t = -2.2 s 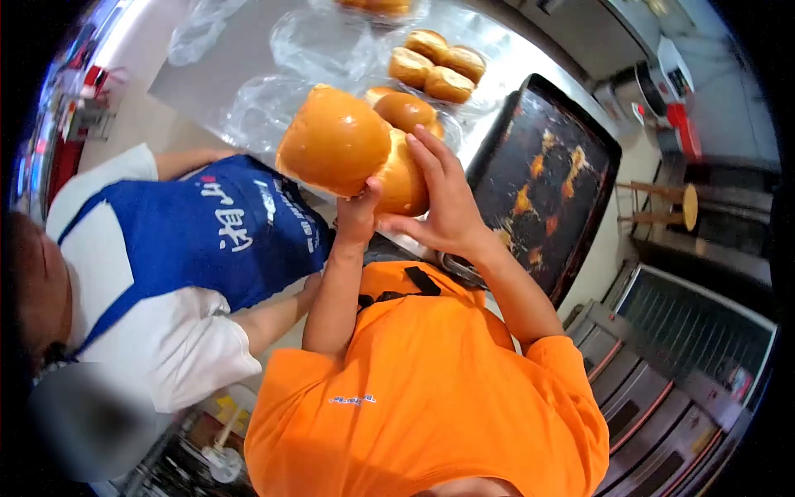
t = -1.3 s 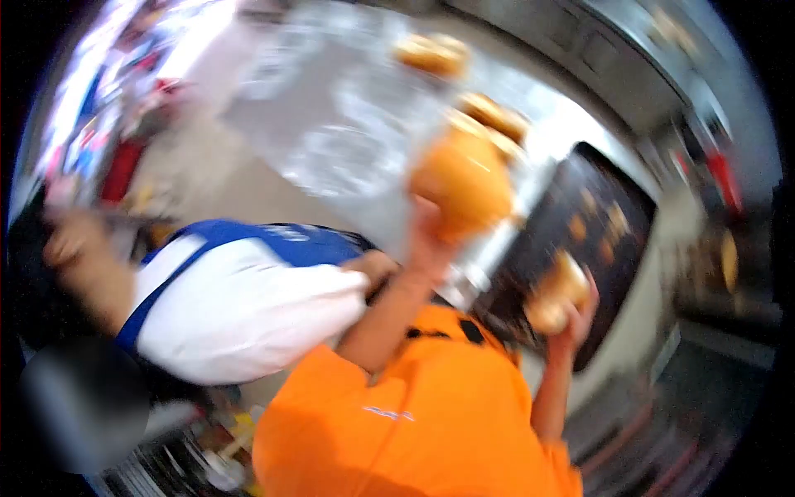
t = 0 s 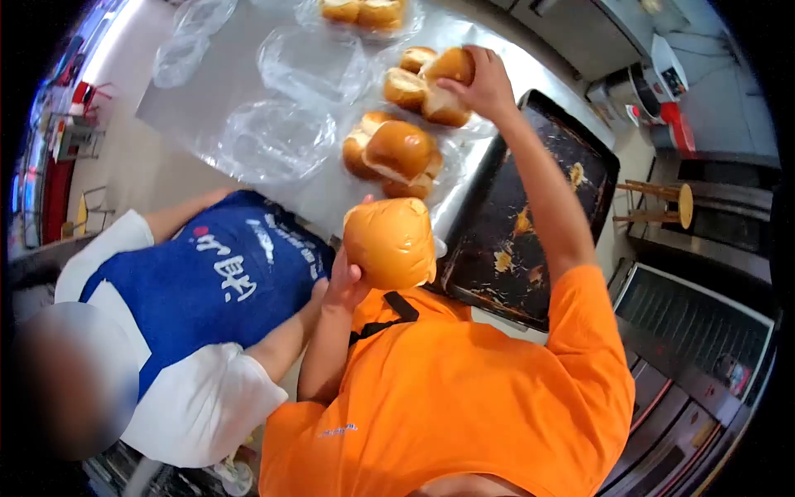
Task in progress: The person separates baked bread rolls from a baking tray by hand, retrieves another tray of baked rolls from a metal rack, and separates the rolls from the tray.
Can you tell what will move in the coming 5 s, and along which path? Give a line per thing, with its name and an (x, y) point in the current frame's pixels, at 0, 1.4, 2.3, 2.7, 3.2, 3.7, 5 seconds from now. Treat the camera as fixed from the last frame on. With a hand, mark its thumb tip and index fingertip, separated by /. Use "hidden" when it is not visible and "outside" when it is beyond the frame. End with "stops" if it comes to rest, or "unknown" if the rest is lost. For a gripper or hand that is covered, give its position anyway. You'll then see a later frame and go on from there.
squarish golden bread roll: (390, 242) (522, 258) (526, 267) (546, 249) (462, 90) outside hidden
left hand: (360, 271)/(367, 199) (514, 249)/(517, 243) (509, 283)/(519, 282) (441, 292)/(441, 292) (360, 290)/(357, 292) (344, 290)/(339, 288) (421, 426)/(419, 423)
right hand: (442, 80)/(467, 48) (558, 241)/(524, 219) (561, 250)/(528, 228) (572, 236)/(530, 211) (478, 94)/(485, 48) (351, 3)/outside (407, 432)/(406, 430)

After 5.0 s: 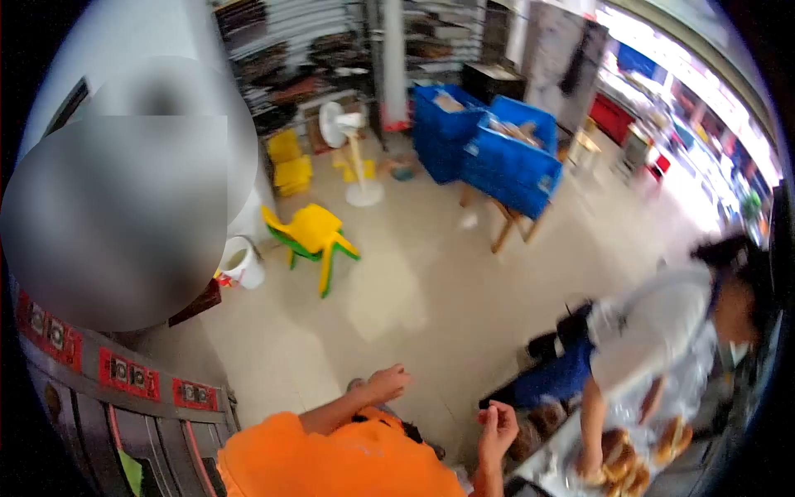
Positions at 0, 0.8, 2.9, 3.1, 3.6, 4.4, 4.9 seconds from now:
black baking tray: hidden hidden outside outside outside (315, 40) (328, 37)
sheet of fifteen joined bread rolls: hidden hidden outside outside outside (320, 34) (327, 33)
left hand: (402, 387)/(407, 387) (334, 260)/(343, 256) (338, 91)/(337, 98) (336, 80)/(341, 83) (311, 5)/(316, 5) (355, 50)/(341, 61) (378, 24)/(365, 35)
right hand: (494, 407)/(491, 406) (415, 223)/(414, 224) outside outside outside (364, 53)/(362, 58) (345, 30)/(346, 29)

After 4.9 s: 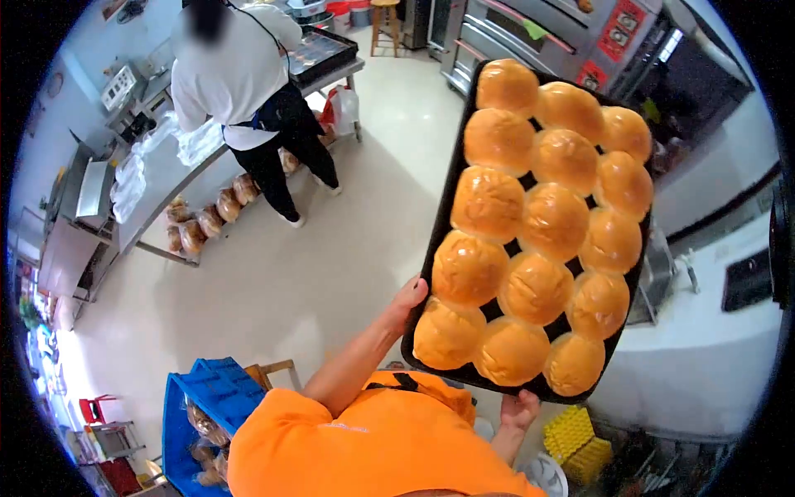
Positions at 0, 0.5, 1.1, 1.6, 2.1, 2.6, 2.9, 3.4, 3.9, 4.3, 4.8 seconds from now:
black baking tray: (547, 226) (539, 242) (534, 240) (530, 226) stops
sheet of fifteen joined bread rolls: (554, 221) (538, 222) (531, 224) (533, 215) stops
crumpled white tissue: hidden hidden hidden (425, 373) (425, 373) (432, 379) (571, 394) (677, 319) (676, 323) (692, 327) (668, 346)
left hand: (422, 285)/(455, 277) (450, 347)/(480, 332) (455, 358)/(486, 336) (479, 442)/(486, 429) (444, 394)/(436, 386) (431, 391)/(421, 389) (565, 407)/(560, 401) (672, 327)/(664, 329) (678, 343)/(666, 347) (687, 325)/(680, 325) (647, 317)/(670, 333)
right hand: (527, 394)/(526, 402) (580, 386)/(583, 387) (599, 374)/(592, 368) (608, 401)/(601, 400) (626, 330)/(625, 329) (662, 323)/(659, 321) (658, 326)/(653, 326) (703, 328)/(694, 312) (680, 323)/(676, 310) (702, 326)/(696, 306) (676, 348)/(668, 329)

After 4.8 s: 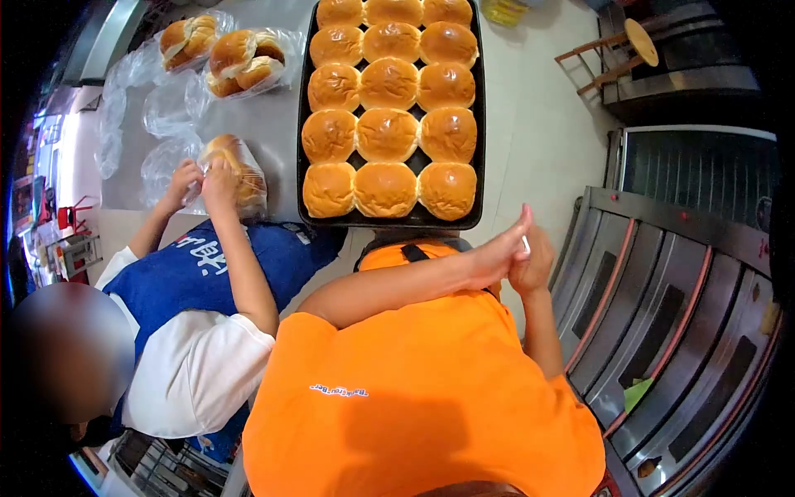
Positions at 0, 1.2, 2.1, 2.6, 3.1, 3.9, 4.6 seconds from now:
crumpled white tissue: (523, 247) hidden (522, 225) (539, 229) (563, 198) (508, 90) (330, 210)
left hand: (502, 204)/(529, 231) (546, 233)/(540, 214) (534, 198)/(550, 232) (523, 208)/(553, 234) (435, 214)/(433, 193) (121, 123)/(124, 127) (340, 238)/(316, 206)
right hand: (522, 243)/(520, 220) (565, 221)/(506, 190) (521, 245)/(504, 246) (545, 230)/(539, 218) (572, 195)/(562, 197) (506, 86)/(512, 89) (342, 209)/(334, 201)

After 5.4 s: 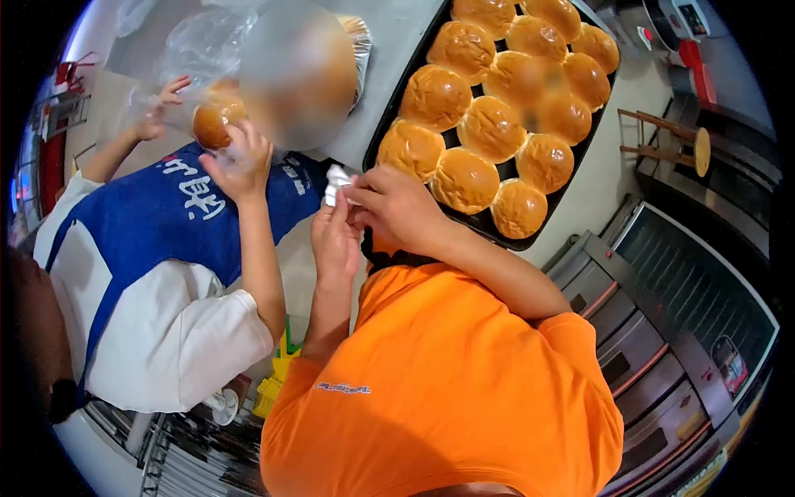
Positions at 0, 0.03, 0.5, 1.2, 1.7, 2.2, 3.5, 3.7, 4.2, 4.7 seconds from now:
crumpled white tissue: (337, 185) (335, 182) (361, 129) (375, 116) (375, 116) (375, 116) (457, 250) (512, 268) (566, 266) (545, 245)
left hand: (334, 190)/(353, 180) (334, 183)/(349, 176) (358, 134)/(349, 127) (410, 165)/(399, 152) (406, 153)/(392, 143) (346, 136)/(347, 136) (442, 253)/(439, 240) (493, 289)/(510, 263) (517, 249)/(562, 229) (520, 247)/(556, 228)
right hand: (363, 212)/(352, 195) (369, 212)/(358, 194) (612, 234)/(607, 224) (567, 243)/(569, 238) (544, 249)/(544, 247) (545, 269)/(542, 269) (490, 280)/(489, 258) (515, 269)/(508, 262) (562, 270)/(568, 261) (539, 248)/(538, 245)

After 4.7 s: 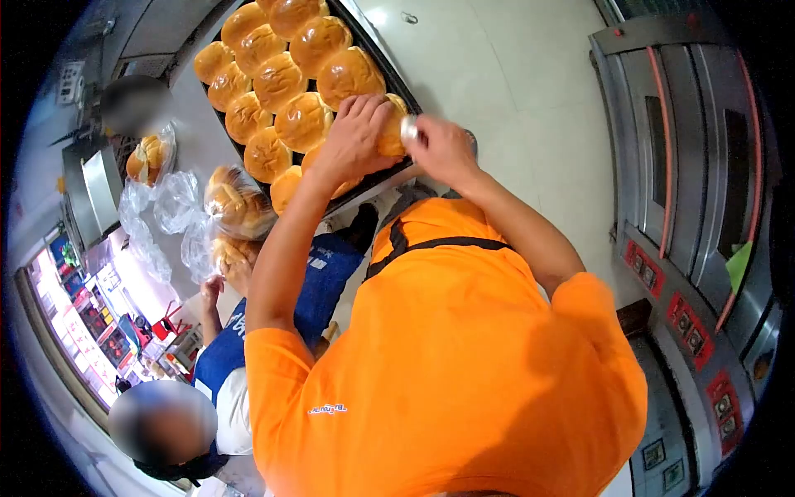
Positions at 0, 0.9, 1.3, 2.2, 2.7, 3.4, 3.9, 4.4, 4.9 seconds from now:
sheet of fifteen joined bread rolls: (280, 82) (280, 82) (280, 82) (280, 82) (280, 82) (280, 82) (280, 83) (269, 52) (281, 59)
crumpled white tissue: (410, 129) (389, 84) (444, 106) (293, 219) (262, 214) (255, 209) stops
left hand: (397, 157)/(393, 108) (369, 163)/(360, 114) (365, 161)/(355, 115) (283, 218)/(296, 208) (260, 220)/(260, 224) (282, 215)/(271, 212) (247, 213)/(255, 210) (192, 151)/(218, 128) (183, 165)/(210, 132)
right hand: (407, 138)/(416, 133) (394, 101)/(400, 98) (444, 115)/(454, 117) (324, 223)/(313, 213) (341, 173)/(342, 167) (382, 130)/(401, 117) (368, 126)/(378, 117) (315, 17)/(305, 57) (322, 5)/(308, 31)

